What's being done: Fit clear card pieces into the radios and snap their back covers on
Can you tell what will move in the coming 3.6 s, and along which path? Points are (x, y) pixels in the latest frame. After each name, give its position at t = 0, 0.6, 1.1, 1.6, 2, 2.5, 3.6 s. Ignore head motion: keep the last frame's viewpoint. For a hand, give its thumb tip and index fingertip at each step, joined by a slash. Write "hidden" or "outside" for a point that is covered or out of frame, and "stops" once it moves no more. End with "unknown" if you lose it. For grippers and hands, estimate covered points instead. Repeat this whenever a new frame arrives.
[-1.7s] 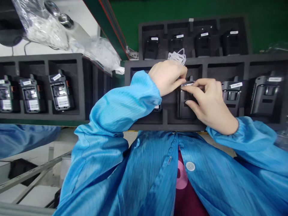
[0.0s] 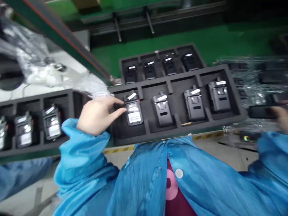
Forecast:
black radio back cover: (163, 113) (163, 113) (163, 113) (163, 113) (161, 113) (161, 112) (156, 67)
black radio back cover: (241, 115) (128, 112) (133, 113) (130, 116) (132, 113) (130, 111) (135, 68)
black foam tray: (176, 106) (176, 106) (176, 106) (176, 106) (168, 110) (177, 106) (167, 61)
bunch of clear card pieces: (101, 96) (97, 105) (92, 116) (94, 122) (93, 116) (84, 109) hidden
left hand: (124, 107)/(123, 103) (116, 111)/(117, 105) (109, 113)/(109, 108) (115, 121)/(111, 114) (118, 115)/(109, 113) (109, 112)/(103, 112) (127, 78)/(118, 84)

